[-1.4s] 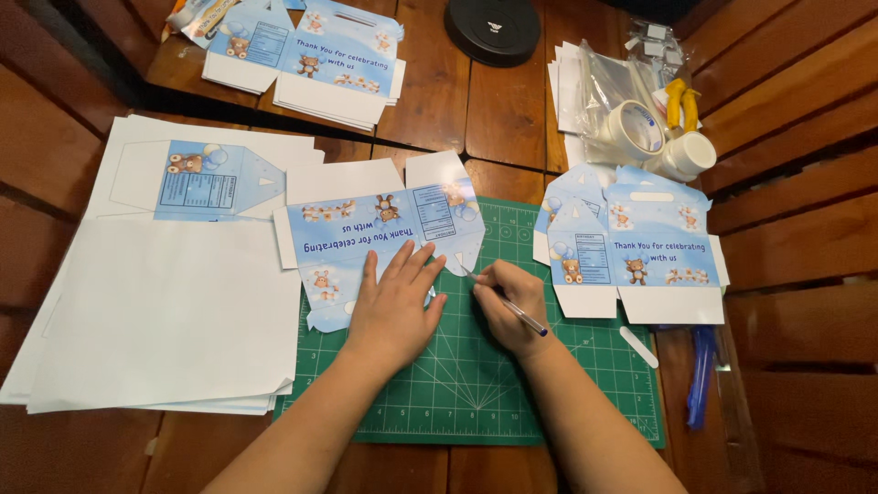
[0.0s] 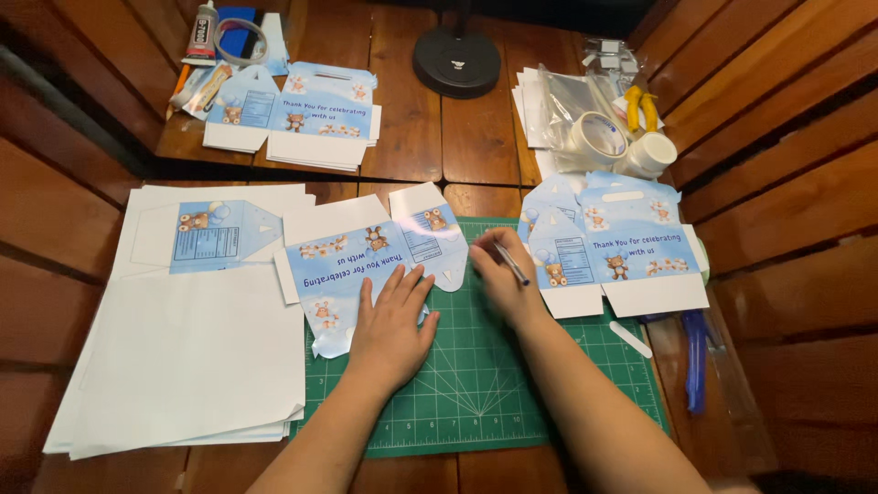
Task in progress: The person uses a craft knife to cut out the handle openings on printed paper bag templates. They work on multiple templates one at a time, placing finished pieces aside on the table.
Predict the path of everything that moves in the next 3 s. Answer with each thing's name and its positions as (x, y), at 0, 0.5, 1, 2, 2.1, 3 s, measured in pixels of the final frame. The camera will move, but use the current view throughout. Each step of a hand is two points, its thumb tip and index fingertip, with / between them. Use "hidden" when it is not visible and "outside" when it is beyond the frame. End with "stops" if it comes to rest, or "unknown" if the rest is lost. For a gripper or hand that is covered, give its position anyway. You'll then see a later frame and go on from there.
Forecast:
silver craft knife: (509, 262) (513, 262) (508, 286) (491, 293) (491, 296) (674, 382)
left hand: (435, 314)/(432, 279) (447, 319)/(437, 274) (443, 289)/(443, 272) (443, 280)/(444, 276) (445, 281)/(446, 276) (423, 242)/(403, 216)
right hand: (472, 247)/(479, 241) (460, 268)/(480, 244) (456, 277)/(474, 265) (452, 277)/(463, 269) (454, 276)/(463, 271) (647, 347)/(650, 351)

